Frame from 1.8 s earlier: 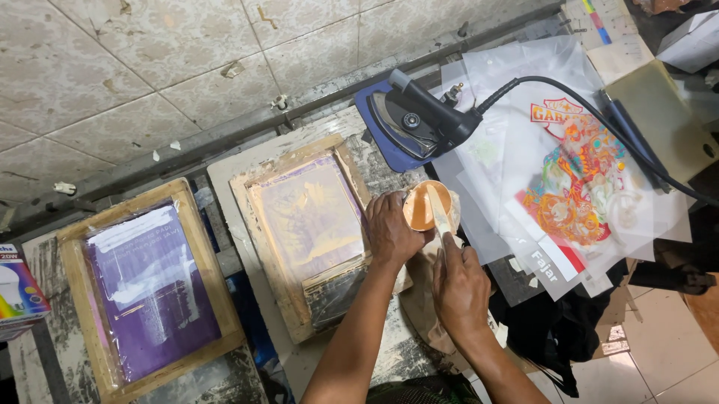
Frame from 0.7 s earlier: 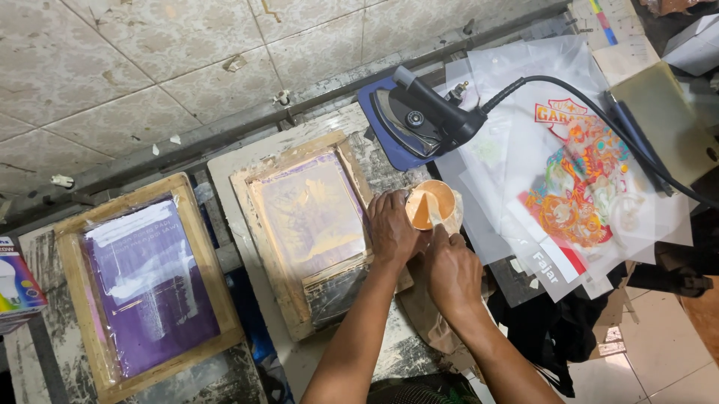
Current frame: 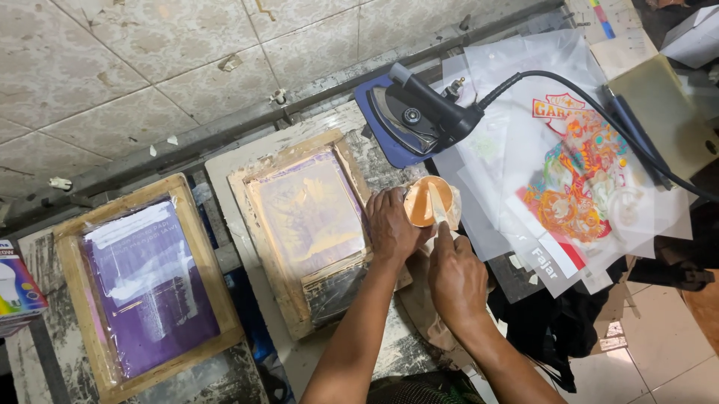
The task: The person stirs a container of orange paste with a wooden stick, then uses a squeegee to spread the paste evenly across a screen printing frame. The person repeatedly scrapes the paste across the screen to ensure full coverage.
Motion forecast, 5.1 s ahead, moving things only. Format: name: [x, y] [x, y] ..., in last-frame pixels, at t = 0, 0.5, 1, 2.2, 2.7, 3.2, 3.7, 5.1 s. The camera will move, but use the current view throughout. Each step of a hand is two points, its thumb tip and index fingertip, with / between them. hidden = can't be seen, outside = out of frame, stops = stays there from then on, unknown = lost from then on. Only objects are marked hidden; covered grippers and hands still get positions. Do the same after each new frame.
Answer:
cream-colored stirring stick (spatula): [442, 219] [450, 215] [417, 227] [322, 220] [325, 221] [355, 248] [456, 229] [453, 222]
metal-handled squeegee: [334, 288] [334, 288] [334, 288] [334, 288] [334, 288] [334, 288] [334, 288] [325, 265]
left hand: [431, 225]/[405, 194] [444, 224]/[402, 194] [439, 256]/[385, 196] [308, 291]/[281, 262] [296, 290]/[283, 264] [285, 306]/[286, 281] [290, 292]/[286, 281] [275, 280]/[279, 275]
right hand: [439, 249]/[443, 224] [450, 258]/[456, 227] [448, 279]/[446, 243] [357, 246]/[333, 225] [368, 244]/[341, 230] [380, 255]/[365, 255] [513, 264]/[494, 261] [353, 265]/[350, 259]

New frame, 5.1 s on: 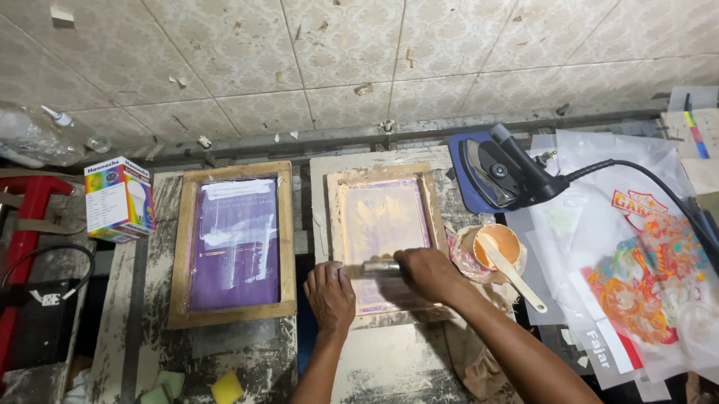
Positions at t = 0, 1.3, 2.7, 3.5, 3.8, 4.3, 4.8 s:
metal-handled squeegee: [388, 269] [384, 238] [378, 212] [386, 239] [374, 197] [384, 248] [388, 231]
right hand: [408, 280]/[407, 274] [397, 246]/[396, 244] [383, 224]/[392, 222] [404, 247]/[405, 244] [395, 194]/[388, 201] [398, 248]/[393, 251] [389, 240]/[385, 236]

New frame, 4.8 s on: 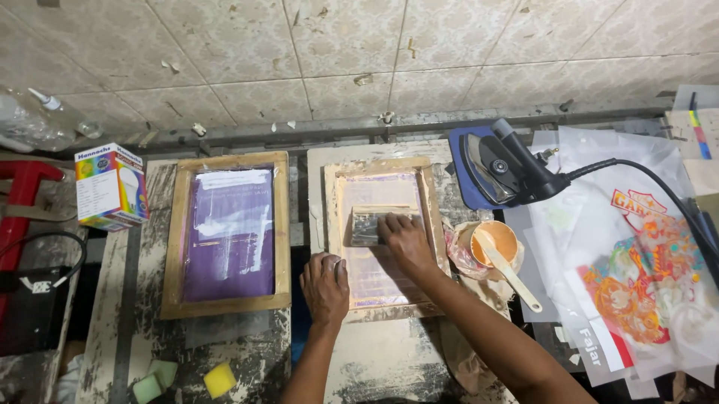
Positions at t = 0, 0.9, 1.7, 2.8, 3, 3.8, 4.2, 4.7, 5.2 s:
metal-handled squeegee: [384, 227] [375, 214] [375, 225] [373, 202] [379, 233] [384, 235] [373, 200] [381, 243] [383, 242]
right hand: [385, 236]/[381, 231] [392, 224]/[391, 224] [388, 233]/[392, 232] [386, 212]/[389, 215] [395, 242]/[397, 243] [386, 244]/[381, 236] [384, 208]/[387, 210] [399, 254]/[401, 250] [399, 249]/[400, 247]

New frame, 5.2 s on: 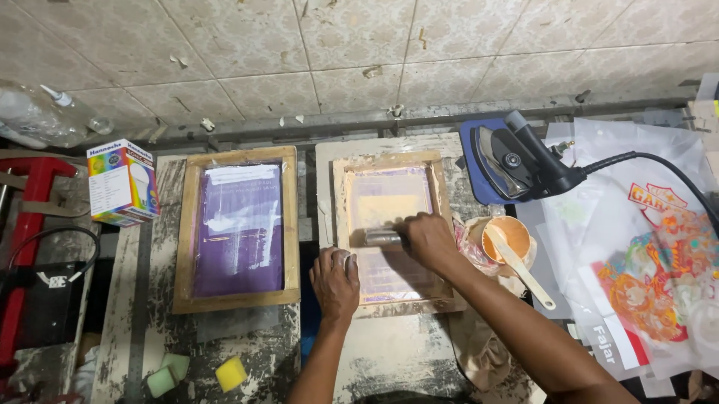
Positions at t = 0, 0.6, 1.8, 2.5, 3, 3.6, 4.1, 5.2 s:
metal-handled squeegee: [391, 237] [386, 236] [380, 204] [384, 205] [386, 198] [386, 236] [385, 210] [384, 216]
right hand: [408, 244]/[408, 242] [400, 246]/[401, 247] [396, 210]/[396, 213] [389, 211]/[391, 212] [398, 206]/[400, 208] [400, 247]/[403, 248] [393, 213]/[388, 213] [401, 230]/[404, 225]

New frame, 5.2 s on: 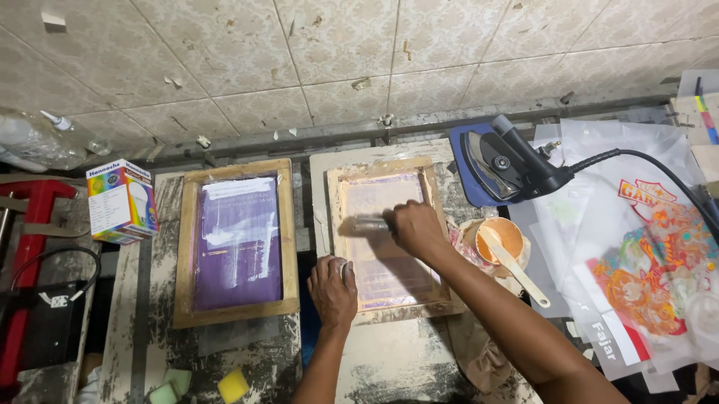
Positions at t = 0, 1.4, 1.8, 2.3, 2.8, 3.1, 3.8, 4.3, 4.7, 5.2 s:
metal-handled squeegee: [380, 224] [385, 245] [417, 242] [436, 254] [435, 243] [402, 193] [383, 239] [378, 234] [378, 218] [378, 208]
left hand: [348, 263]/[344, 264] [346, 263]/[343, 267] [346, 269]/[346, 267] [349, 273]/[352, 270] [349, 275]/[356, 283] [356, 277]/[346, 263] stops
right hand: [396, 238]/[399, 233] [405, 262]/[407, 255] [423, 243]/[421, 229] [447, 251]/[429, 234] [445, 241]/[433, 222] [412, 207]/[410, 192] [389, 233]/[383, 236] [379, 230]/[380, 235] [388, 226]/[381, 222] [388, 217]/[388, 215]

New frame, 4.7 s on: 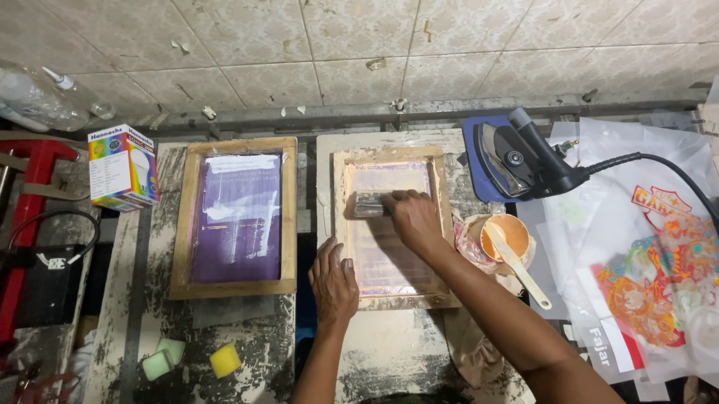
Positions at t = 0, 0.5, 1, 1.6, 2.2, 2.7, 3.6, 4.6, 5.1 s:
metal-handled squeegee: [383, 204] [383, 194] [383, 249] [386, 235] [385, 236] [385, 212] [387, 246] [383, 216] [381, 198]
right hand: [392, 213]/[385, 209] [393, 204]/[393, 202] [400, 263]/[401, 258] [396, 234]/[381, 227] [397, 236]/[392, 237] [387, 224]/[382, 204] [403, 244]/[398, 252] [392, 216]/[393, 221] [387, 187]/[379, 199]

